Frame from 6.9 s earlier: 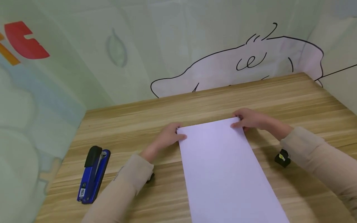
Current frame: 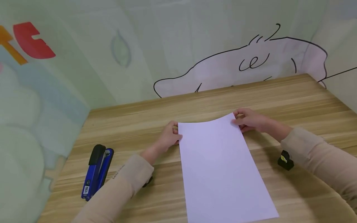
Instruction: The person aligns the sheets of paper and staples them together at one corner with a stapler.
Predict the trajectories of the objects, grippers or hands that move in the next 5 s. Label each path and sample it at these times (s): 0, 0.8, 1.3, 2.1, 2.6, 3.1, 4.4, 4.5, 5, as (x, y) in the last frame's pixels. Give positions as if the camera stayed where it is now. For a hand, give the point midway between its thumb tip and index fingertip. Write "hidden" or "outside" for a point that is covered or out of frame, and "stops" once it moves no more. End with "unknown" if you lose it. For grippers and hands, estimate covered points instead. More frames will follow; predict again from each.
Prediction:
blue and black stapler: (98, 172) (98, 172) (97, 172) (124, 154) (149, 139) (160, 134) stops
left hand: (175, 131) (118, 129) (97, 144) (126, 138) (150, 128) (162, 125) (170, 122) (171, 114) (180, 105)

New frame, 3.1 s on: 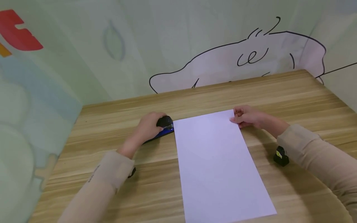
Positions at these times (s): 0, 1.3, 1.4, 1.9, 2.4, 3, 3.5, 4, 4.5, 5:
left hand: (158, 122) (166, 119) (167, 111) (176, 102) (172, 106) (171, 110) stops

